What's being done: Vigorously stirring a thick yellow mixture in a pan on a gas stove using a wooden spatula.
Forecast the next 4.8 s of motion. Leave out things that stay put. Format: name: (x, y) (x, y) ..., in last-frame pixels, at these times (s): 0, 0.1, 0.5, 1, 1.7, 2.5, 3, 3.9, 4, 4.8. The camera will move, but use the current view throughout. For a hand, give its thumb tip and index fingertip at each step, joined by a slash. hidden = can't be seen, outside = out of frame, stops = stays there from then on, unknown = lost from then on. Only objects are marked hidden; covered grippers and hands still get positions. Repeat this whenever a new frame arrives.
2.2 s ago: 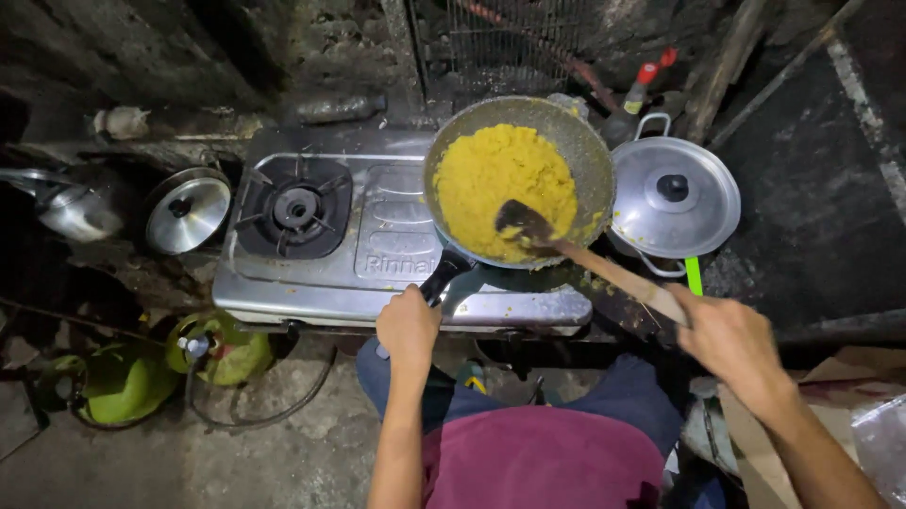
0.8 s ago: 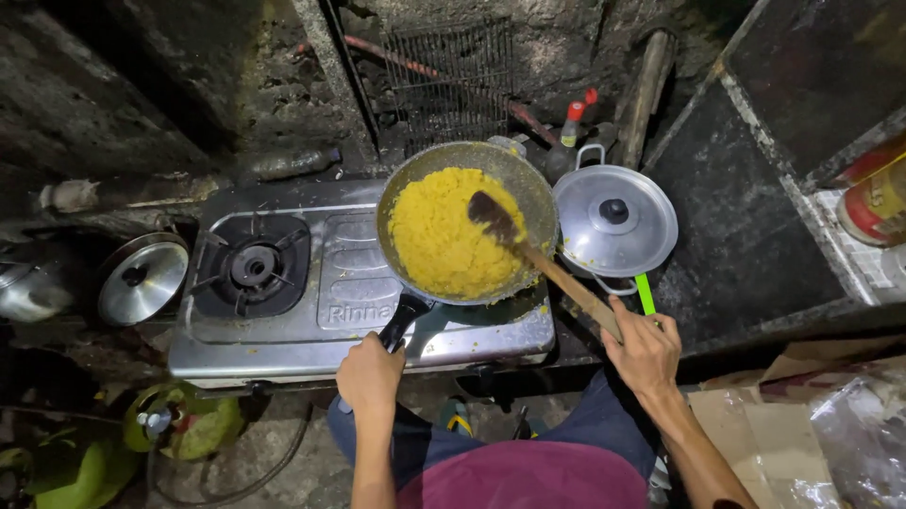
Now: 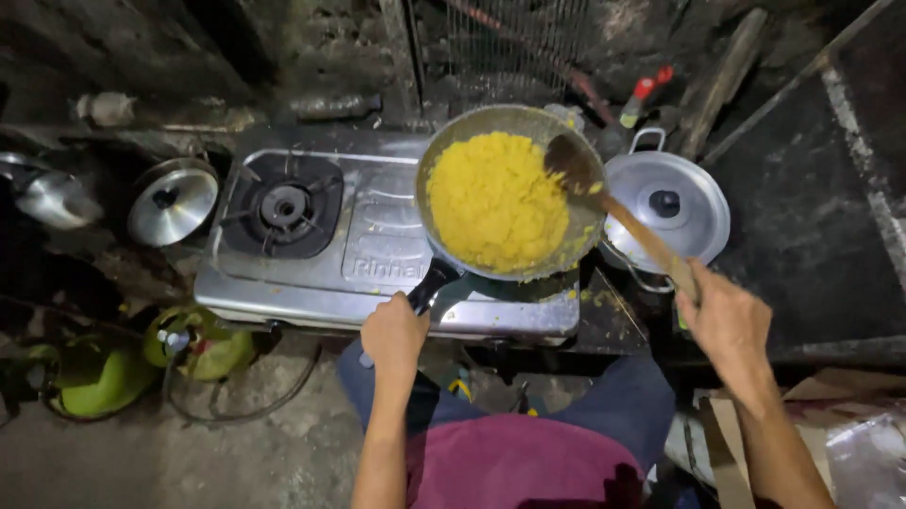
wooden spatula: (627, 219) (631, 219) (658, 221) (627, 249) (631, 217) (681, 208) (569, 275) (517, 271) (516, 263) (532, 266)
right hand: (683, 295)/(692, 261) (690, 292)/(696, 268) (742, 286)/(748, 253) (723, 273)/(728, 264) (734, 222)/(711, 205) (782, 241)/(775, 199) (620, 323)/(619, 298) (525, 334)/(548, 309) (525, 335)/(546, 311) (544, 345)/(524, 325)

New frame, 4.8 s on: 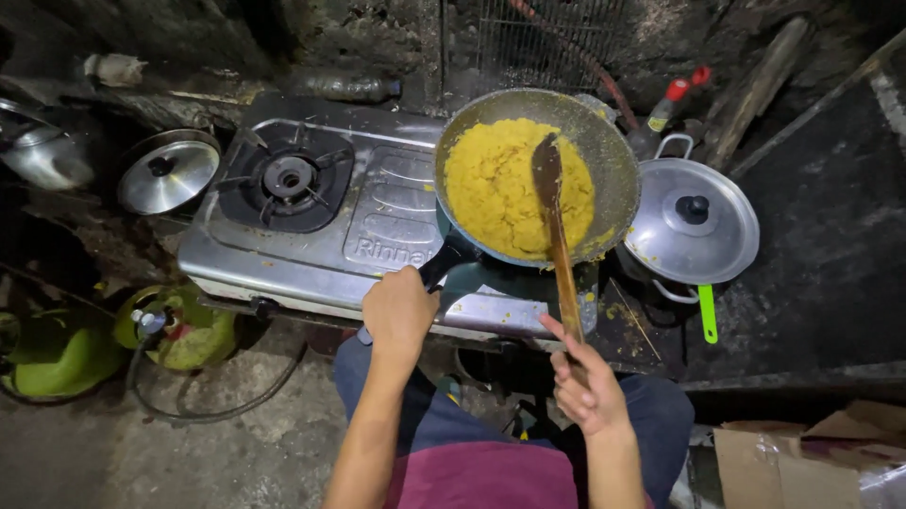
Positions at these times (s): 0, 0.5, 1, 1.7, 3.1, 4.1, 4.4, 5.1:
wooden spatula: (559, 252) (657, 259) (644, 225) (621, 214) (697, 254) (637, 241) (639, 241) (655, 237)
right hand: (567, 339)/(544, 318) (722, 351)/(735, 302) (717, 295)/(700, 242) (666, 292)/(689, 219) (817, 323)/(793, 253) (699, 289)/(678, 259) (704, 291)/(683, 260) (746, 272)/(708, 234)

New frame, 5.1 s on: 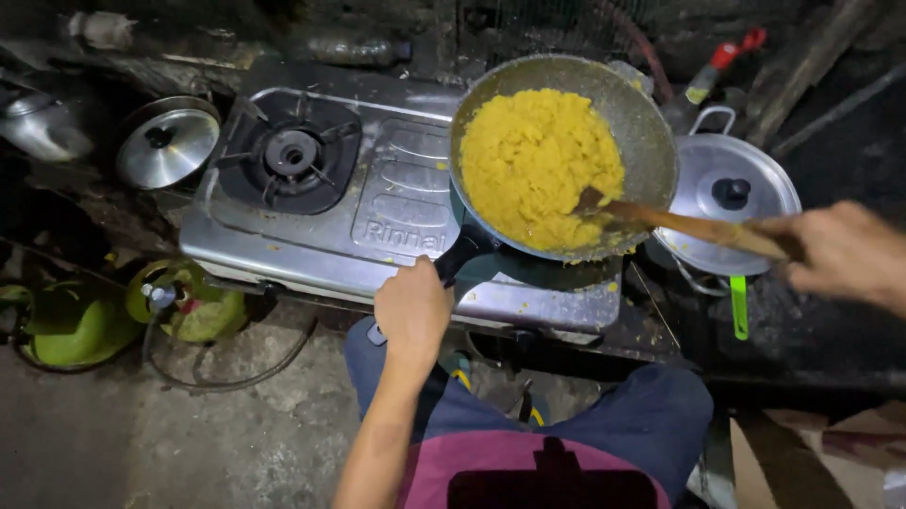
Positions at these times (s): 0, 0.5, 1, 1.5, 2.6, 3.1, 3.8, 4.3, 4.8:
wooden spatula: (687, 226) (600, 251) (558, 223) (587, 240) (704, 250) (609, 261) (568, 258) (574, 248) (579, 251)
right hand: (787, 270)/(747, 225) (630, 302)/(636, 266) (582, 311)/(581, 285) (588, 328)/(564, 298) (837, 299)/(773, 239) (640, 317)/(642, 273) (576, 332)/(587, 292) (586, 325)/(566, 297) (618, 325)/(570, 293)

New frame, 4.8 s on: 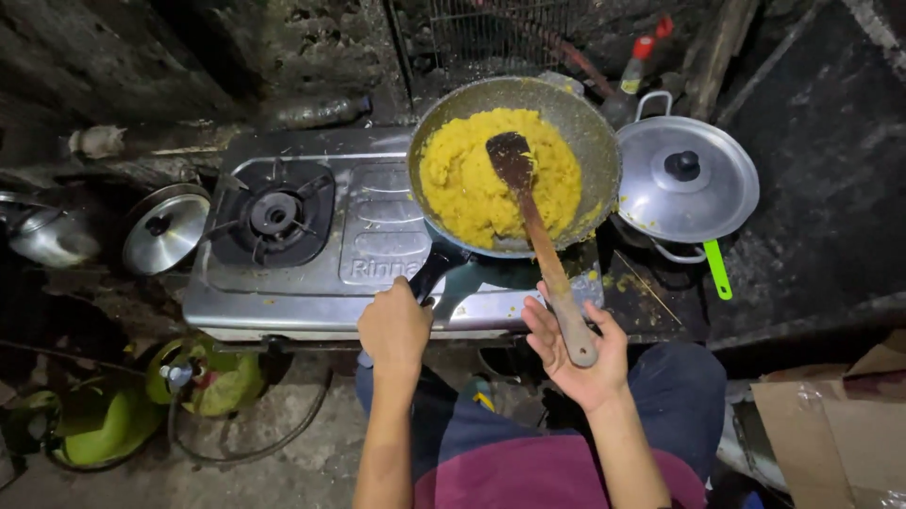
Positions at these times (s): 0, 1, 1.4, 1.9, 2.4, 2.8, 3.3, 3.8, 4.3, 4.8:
wooden spatula: (541, 245) (546, 247) (561, 257) (574, 282) (639, 278) (596, 253) (546, 235) (548, 225) (592, 256) (561, 234)
right hand: (591, 305)/(542, 285) (585, 301)/(536, 305) (587, 354)/(573, 325) (643, 371)/(664, 286) (703, 343)/(723, 247) (636, 280)/(692, 246) (535, 297)/(585, 209) (551, 269)/(582, 192) (617, 314)/(624, 200) (586, 289)/(604, 185)

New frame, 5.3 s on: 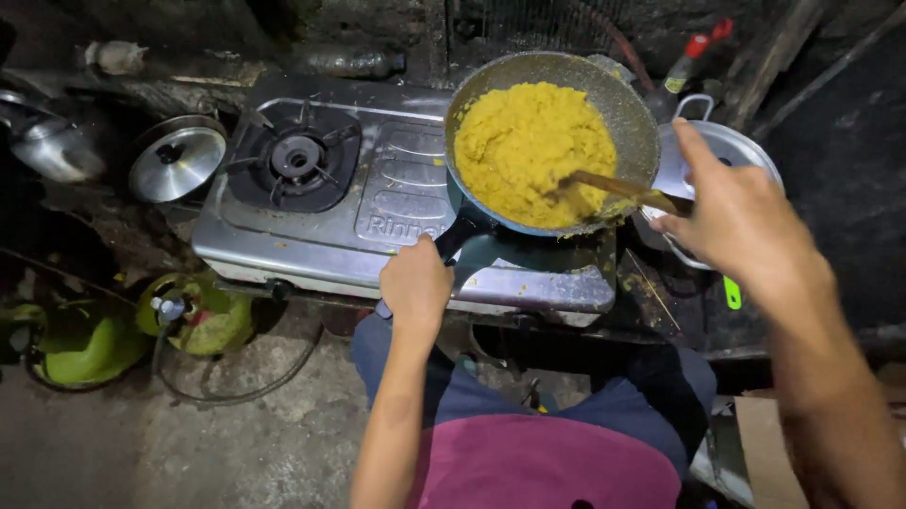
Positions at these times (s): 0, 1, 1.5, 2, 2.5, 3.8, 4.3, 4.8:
wooden spatula: (623, 189) (608, 173) (607, 200) (616, 168) (576, 169) (591, 193) (530, 160) (608, 209)
right hand: (654, 232)/(679, 121) (660, 214)/(664, 115) (660, 240)/(654, 159) (682, 206)/(668, 100) (608, 205)/(606, 151) (654, 236)/(649, 154) (568, 196)/(565, 137) (721, 262)/(684, 177)

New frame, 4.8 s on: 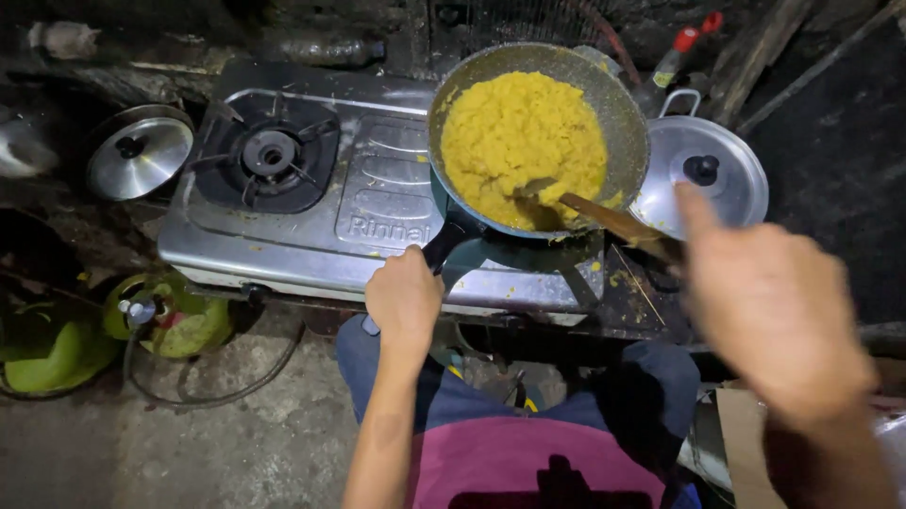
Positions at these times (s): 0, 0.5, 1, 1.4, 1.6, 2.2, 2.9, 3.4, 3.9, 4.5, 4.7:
wooden spatula: (606, 218) (637, 191) (619, 168) (580, 177) (600, 180) (611, 167) (654, 190) (630, 163) (660, 164) (642, 182) (637, 166)
right hand: (724, 276)/(686, 185) (711, 221)/(720, 125) (696, 188)/(675, 120) (678, 209)/(625, 143) (685, 206)/(654, 130) (691, 206)/(674, 139) (790, 213)/(729, 139) (718, 173)/(719, 123) (777, 175)/(790, 125) (703, 242)/(700, 240) (697, 217)/(697, 197)

